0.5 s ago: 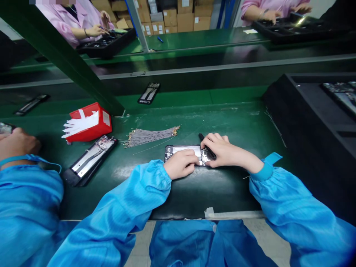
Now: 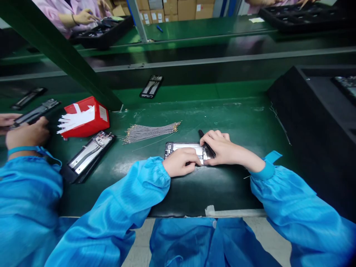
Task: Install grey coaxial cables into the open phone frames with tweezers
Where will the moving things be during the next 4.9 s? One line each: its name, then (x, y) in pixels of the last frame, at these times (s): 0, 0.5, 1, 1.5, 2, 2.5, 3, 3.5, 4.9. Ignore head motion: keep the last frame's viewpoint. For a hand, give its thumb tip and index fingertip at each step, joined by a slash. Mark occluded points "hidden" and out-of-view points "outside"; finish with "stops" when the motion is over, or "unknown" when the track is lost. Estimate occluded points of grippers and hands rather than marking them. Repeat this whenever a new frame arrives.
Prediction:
open black phone frame: (189, 154) (190, 154) (187, 155) (188, 155) (203, 156) (245, 86) stops
open black phone frame: (151, 87) (151, 87) (151, 87) (151, 87) (151, 87) (151, 87) (186, 73) (306, 141) (247, 105)
left hand: (195, 163)/(202, 168) (194, 161)/(199, 164) (194, 160)/(198, 163) (193, 163)/(196, 167) (187, 150)/(189, 151) (173, 108)/(172, 105) (177, 91)/(168, 85) (185, 151)/(188, 132) (167, 132)/(168, 132)
right hand: (205, 161)/(203, 147) (206, 161)/(203, 150) (204, 158)/(202, 151) (206, 159)/(202, 151) (207, 164)/(203, 151) (217, 124)/(216, 118) (217, 124)/(217, 116) (227, 116)/(225, 109) (204, 117)/(208, 107)

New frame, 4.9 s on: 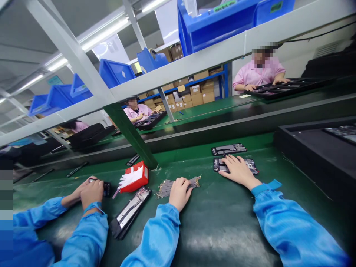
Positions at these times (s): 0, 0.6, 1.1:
open black phone frame: (235, 165) (237, 162) (239, 199)
right hand: (221, 171)/(222, 162) (220, 164)/(225, 156) (224, 209)/(218, 193)

